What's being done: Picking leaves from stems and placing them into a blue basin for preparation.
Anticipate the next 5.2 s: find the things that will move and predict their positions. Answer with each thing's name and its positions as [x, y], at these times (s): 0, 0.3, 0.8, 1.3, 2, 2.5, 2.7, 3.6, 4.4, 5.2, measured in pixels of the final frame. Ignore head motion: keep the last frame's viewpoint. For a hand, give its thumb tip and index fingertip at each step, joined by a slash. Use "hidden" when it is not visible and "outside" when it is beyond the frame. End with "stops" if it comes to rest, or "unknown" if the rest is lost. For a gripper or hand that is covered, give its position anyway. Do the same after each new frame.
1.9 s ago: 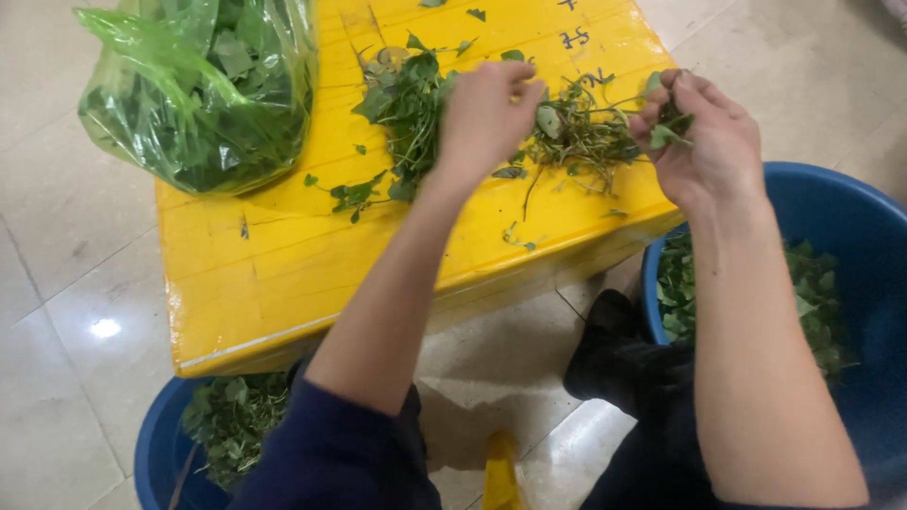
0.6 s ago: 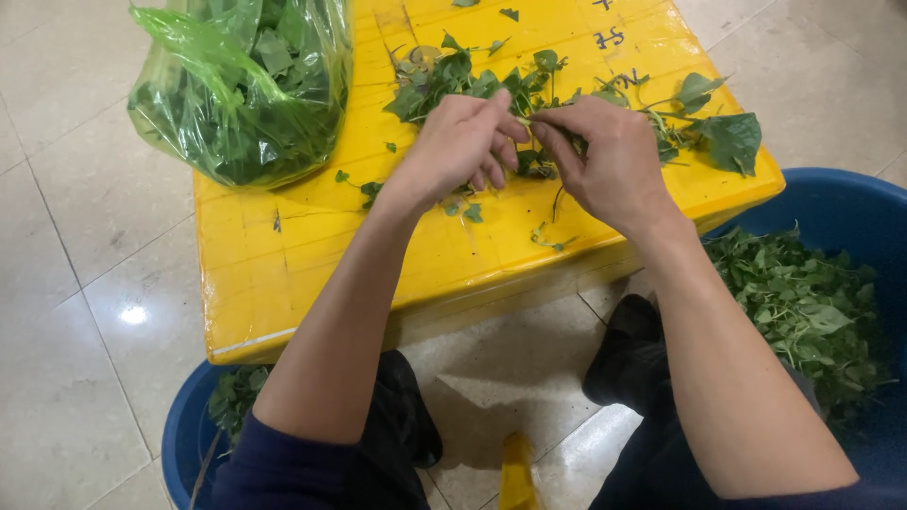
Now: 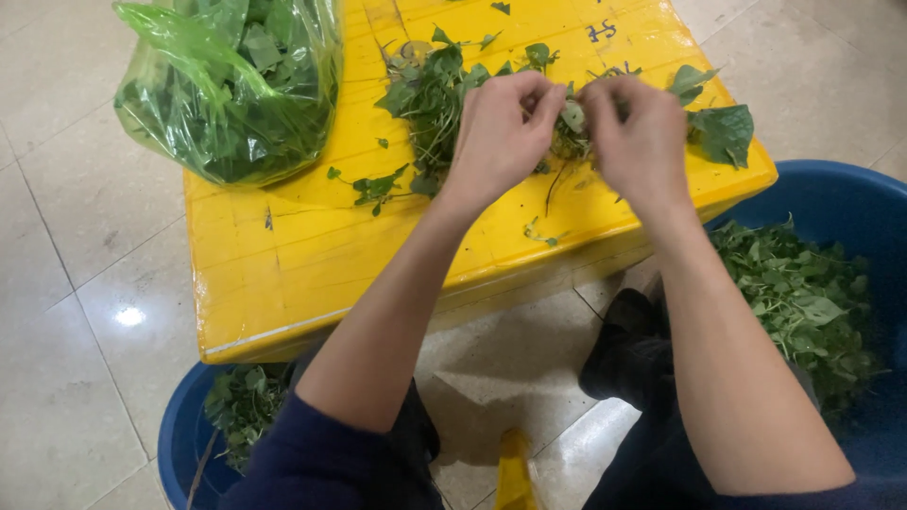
pile of leafy green stems: [429, 106] [429, 106] [429, 106] [429, 106] [429, 106] [429, 106] [429, 106] [430, 94] [412, 100] [412, 100]
handful of green leaves: [609, 106] [637, 120] [602, 127] [570, 148] [548, 140] [831, 258] hidden hidden hidden hidden
handful of green leaves: hidden hidden hidden hidden hidden hidden hidden [522, 77] [583, 136] [602, 121]
left hand: [565, 96]/[561, 126] [575, 126]/[571, 144] [492, 175]/[460, 173] [491, 114]/[495, 132] [519, 120]/[515, 153] [479, 176]/[474, 180] [473, 168]/[471, 169] [466, 159]/[468, 124] [549, 104]/[552, 129] [565, 122]/[575, 110]
right hand: [580, 93]/[574, 113] [650, 57]/[622, 70] [618, 54]/[602, 71] [552, 88]/[564, 126] [520, 141]/[513, 112] [787, 203]/[813, 180] [758, 151]/[789, 116] [526, 81]/[514, 73] [590, 99]/[574, 117] [621, 81]/[602, 101]

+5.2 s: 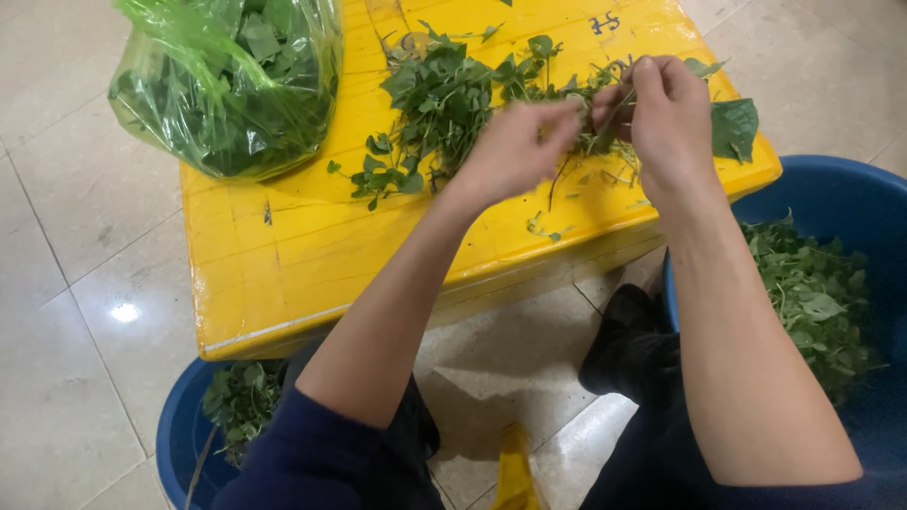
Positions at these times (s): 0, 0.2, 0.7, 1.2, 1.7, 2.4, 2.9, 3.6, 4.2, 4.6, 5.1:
handful of green leaves: [616, 111] [613, 100] [549, 142] [589, 103] [570, 94] [579, 115] [613, 86] [602, 92] [605, 88] [606, 91] [615, 99]
left hand: [579, 111]/[588, 100] [529, 124]/[543, 113] [485, 155]/[497, 150] [556, 129]/[550, 106] [540, 94]/[540, 98] [536, 99]/[545, 100] [553, 142]/[560, 137] [518, 106]/[525, 114] [553, 87]/[549, 82] [596, 117]/[577, 93] [581, 94]/[588, 108]
right hand: [636, 70]/[617, 90] [625, 81]/[606, 88] [544, 139]/[545, 136] [585, 97]/[584, 97] [557, 101]/[554, 109] [564, 125]/[565, 127] [602, 94]/[595, 102] [585, 88]/[585, 92] [591, 82]/[584, 82] [592, 84]/[589, 83] [616, 84]/[606, 110]

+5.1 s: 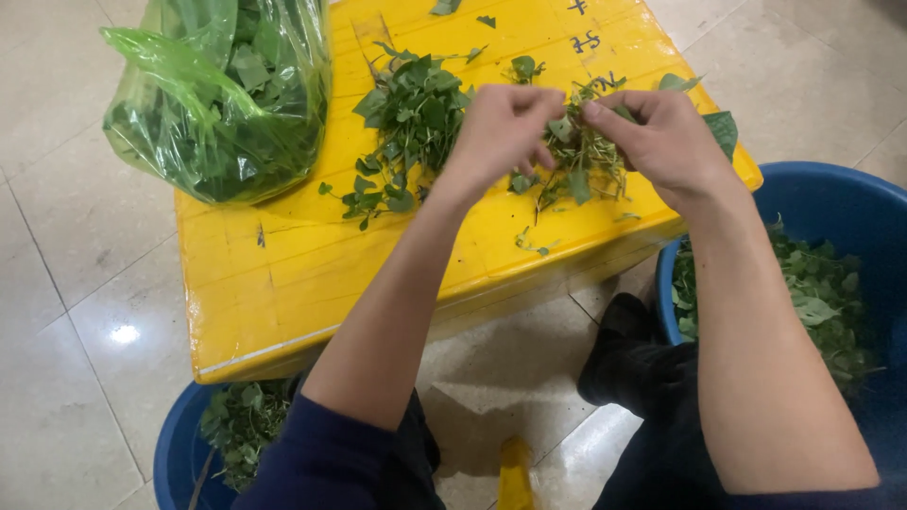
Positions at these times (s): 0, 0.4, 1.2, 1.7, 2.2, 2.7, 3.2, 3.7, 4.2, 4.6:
pile of leafy green stems: [414, 113] [414, 113] [410, 94] [398, 122] stops
handful of green leaves: [588, 120] [585, 114] [583, 105] [569, 119] [547, 104] [673, 94] hidden hidden hidden hidden
handful of green leaves: hidden hidden hidden hidden hidden hidden hidden [518, 181] [532, 160] [478, 198]
left hand: [556, 116]/[564, 129] [557, 82]/[553, 84] [413, 155]/[425, 159] [480, 137]/[481, 134] [528, 120]/[517, 102] [561, 100]/[520, 54] [500, 164]/[519, 168] [464, 156]/[480, 160] [411, 221]/[421, 218] [428, 227]/[431, 226]
right hand: [588, 106]/[581, 130] [578, 111]/[567, 114] [576, 86]/[568, 120] [546, 121]/[548, 143] [545, 95]/[552, 124] [651, 107]/[653, 100] [761, 172]/[784, 157] [497, 193]/[511, 168] [519, 151]/[517, 149] [465, 203]/[459, 189]

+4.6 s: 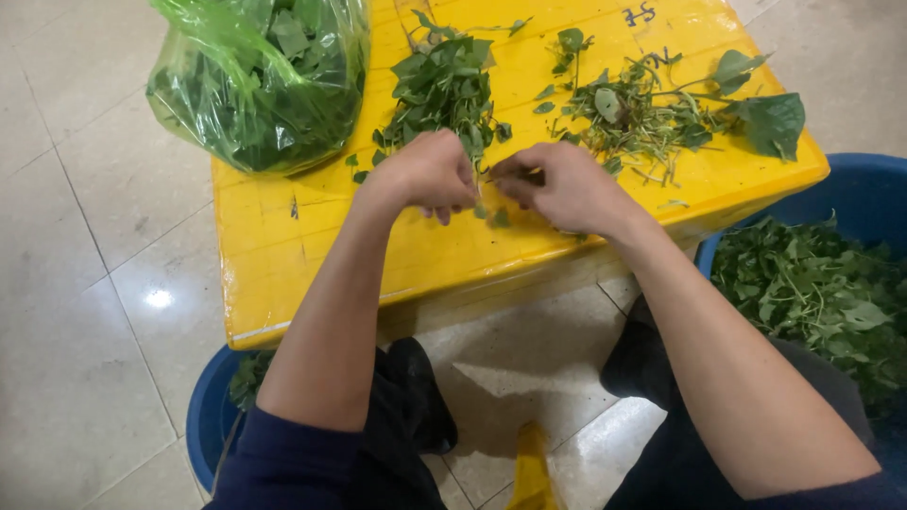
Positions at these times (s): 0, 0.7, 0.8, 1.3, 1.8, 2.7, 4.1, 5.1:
handful of green leaves: [517, 176] [496, 204] [499, 200] [584, 144] [586, 115] [612, 109] [623, 112] [595, 130]
left hand: [463, 204]/[465, 203] [386, 179]/[375, 185] [418, 187]/[405, 187] [513, 123]/[521, 122] [547, 148]/[551, 136] [549, 156]/[566, 158] [553, 154]/[570, 142] [561, 130]/[545, 163]
right hand: [504, 180]/[497, 165] [479, 214]/[481, 206] [484, 207]/[487, 205] [582, 124]/[559, 121] [587, 105]/[577, 112] [619, 86]/[612, 94] [625, 84]/[627, 100] [568, 120]/[560, 127]

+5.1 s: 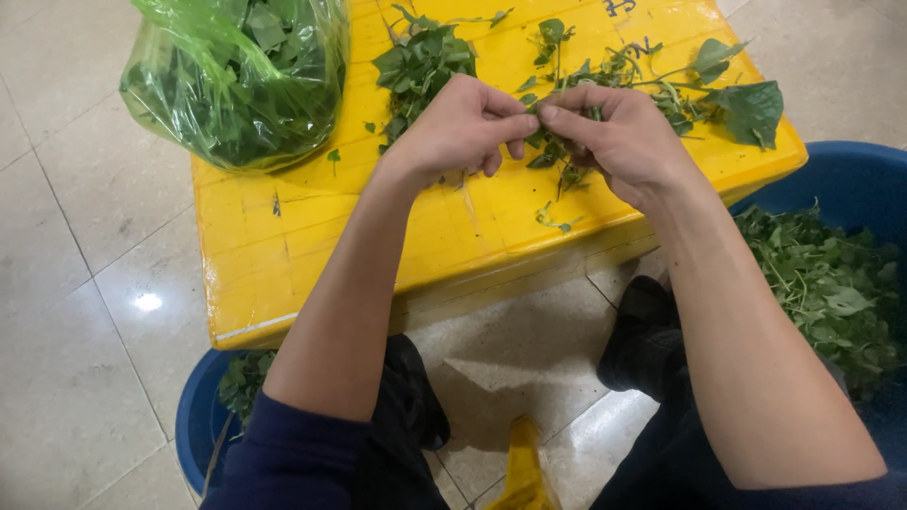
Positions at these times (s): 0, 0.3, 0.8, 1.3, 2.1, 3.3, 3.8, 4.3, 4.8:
handful of green leaves: [574, 120] [558, 115] [586, 108] [567, 124] [836, 217] hidden hidden hidden hidden
handful of green leaves: hidden hidden hidden hidden hidden hidden [524, 77] [513, 132] [546, 124]
left hand: [539, 121]/[524, 154] [540, 135]/[538, 137] [509, 166]/[501, 143] [511, 129]/[512, 140] [419, 90]/[429, 99] [424, 27]/[421, 52] [445, 39]/[441, 69] [493, 70]/[477, 96] [522, 57]/[511, 85]
right hand: [547, 111]/[540, 118] [552, 101]/[551, 108] [585, 80]/[584, 83] [564, 101]/[557, 98] [831, 194]/[855, 170] [533, 84]/[526, 60] [496, 113]/[499, 92] [498, 106]/[493, 103] [539, 89]/[526, 112]

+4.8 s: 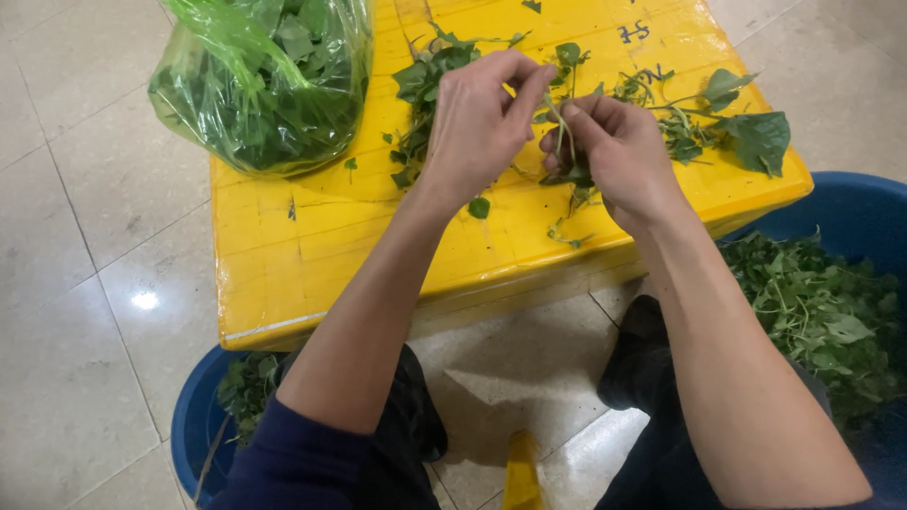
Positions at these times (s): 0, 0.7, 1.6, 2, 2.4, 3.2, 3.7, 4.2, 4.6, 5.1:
handful of green leaves: [570, 142] [660, 113] [613, 110] [589, 120] [570, 127] [588, 117] [610, 108] [591, 121] [601, 119] [675, 125]
left hand: [552, 76]/[540, 103] [582, 81]/[575, 110] [475, 34]/[474, 29] [493, 56]/[492, 63] [540, 98]/[535, 111] [560, 102]/[543, 119] [541, 100]/[535, 114] [559, 107]/[559, 121] [568, 94]/[561, 99] [512, 122]/[514, 126]
right hand: [564, 108]/[550, 129] [662, 93]/[639, 97] [597, 108]/[594, 111] [559, 115]/[553, 119] [545, 123]/[540, 118] [566, 115]/[558, 125] [596, 93]/[575, 100] [564, 122]/[571, 153] [570, 122]/[567, 134] [685, 79]/[665, 83]

